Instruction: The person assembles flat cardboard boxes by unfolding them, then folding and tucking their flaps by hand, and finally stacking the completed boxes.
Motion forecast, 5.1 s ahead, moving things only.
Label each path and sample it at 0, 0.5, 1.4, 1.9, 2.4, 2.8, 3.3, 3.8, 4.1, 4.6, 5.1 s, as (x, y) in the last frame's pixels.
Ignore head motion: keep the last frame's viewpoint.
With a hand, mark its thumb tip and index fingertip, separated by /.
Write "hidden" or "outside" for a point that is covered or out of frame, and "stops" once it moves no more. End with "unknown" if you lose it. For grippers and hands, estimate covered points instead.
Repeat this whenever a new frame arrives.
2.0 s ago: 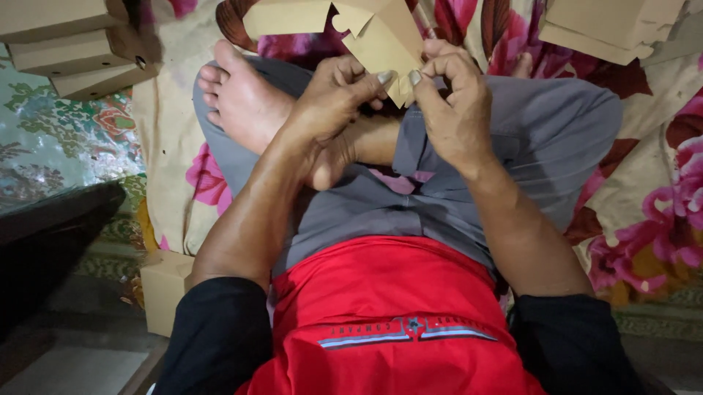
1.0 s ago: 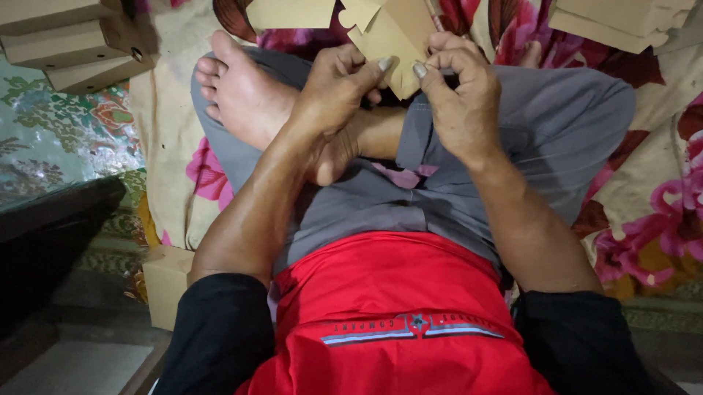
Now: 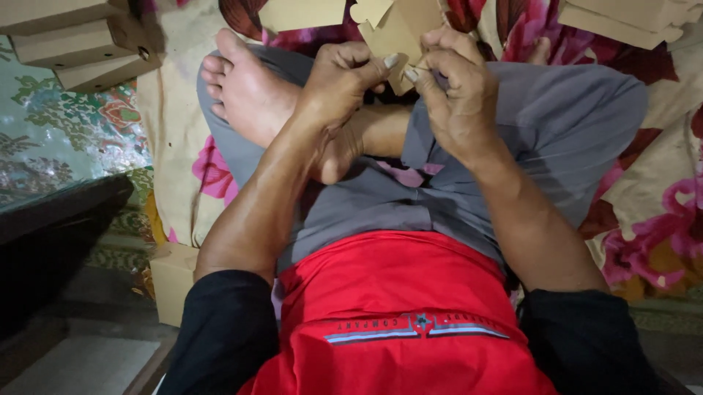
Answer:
brown cardboard clamshell box: (384, 20) (386, 19) (363, 10) (366, 21) (355, 22) (351, 23) (351, 28) (451, 8) (430, 18) (411, 32) (402, 45)
left hand: (398, 60)/(394, 73) (401, 66)/(400, 81) (367, 35)/(356, 40) (382, 44)/(388, 71) (391, 59)/(390, 69) (401, 83)/(395, 92) (377, 87)/(376, 90) (420, 90)/(417, 47) (415, 86)/(423, 75) (394, 63)/(390, 64) (409, 76)/(411, 78)
right hand: (419, 66)/(422, 71) (417, 65)/(430, 59) (414, 73)/(428, 70) (424, 50)/(434, 21) (424, 71)/(428, 26) (430, 66)/(438, 19) (436, 58)/(448, 12) outside (500, 19)/(492, 35) (522, 40)/outside (461, 67)/(465, 59)

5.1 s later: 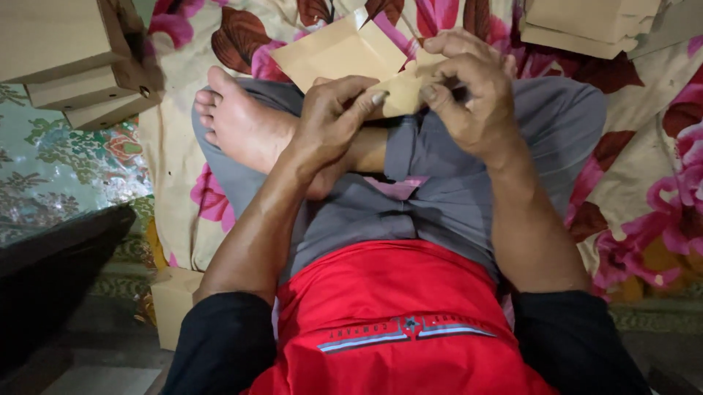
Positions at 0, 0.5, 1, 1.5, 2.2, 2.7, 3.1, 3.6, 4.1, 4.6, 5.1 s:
brown cardboard clamshell box: (371, 68) (361, 64) (369, 68) (365, 71) (362, 64) (370, 69) (372, 70) (371, 72) (367, 71) (367, 69) (355, 70)
left hand: (381, 95)/(384, 97) (377, 90)/(378, 92) (361, 77)/(363, 79) (362, 79)/(362, 89) (358, 75)/(359, 86) (373, 87)/(372, 98) (381, 95)/(378, 105) (388, 102)/(380, 100) (374, 91)/(369, 102) (366, 83)/(361, 96) (375, 94)/(371, 100)
right hand: (424, 84)/(428, 77) (417, 96)/(418, 97) (449, 78)/(444, 78) (439, 88)/(437, 79) (415, 77)/(437, 48) (414, 74)/(437, 43) (445, 67)/(441, 37) (447, 73)/(453, 72) (433, 88)/(431, 84) (400, 91)/(420, 65) (398, 100)/(398, 83)

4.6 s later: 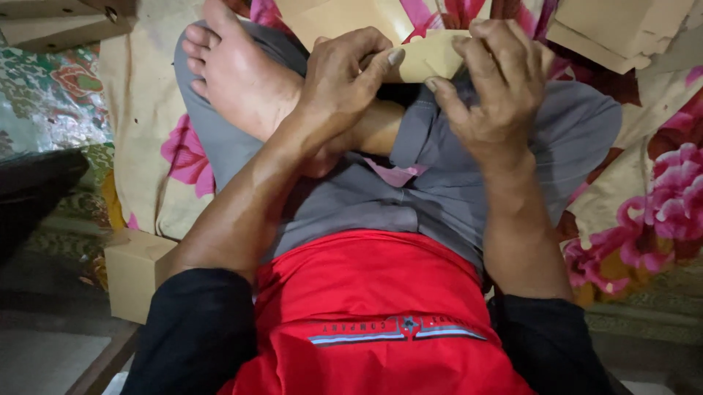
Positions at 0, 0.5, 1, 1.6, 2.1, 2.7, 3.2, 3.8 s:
brown cardboard clamshell box: (401, 35) (385, 34) (383, 36) (385, 37) (388, 38) (389, 37) (392, 37) (400, 40)
left hand: (395, 53)/(385, 66) (402, 67)/(394, 73) (400, 69)/(393, 77) (404, 81)/(398, 85) (399, 71)/(397, 72) (395, 62)/(392, 72) (390, 59)/(400, 62) (392, 54)/(393, 66)
right hand: (436, 69)/(464, 42) (427, 78)/(433, 58) (426, 88)/(431, 49) (427, 93)/(442, 38) (430, 74)/(438, 54) (414, 72)/(426, 46) (410, 76)/(417, 46) (425, 50)/(424, 44)

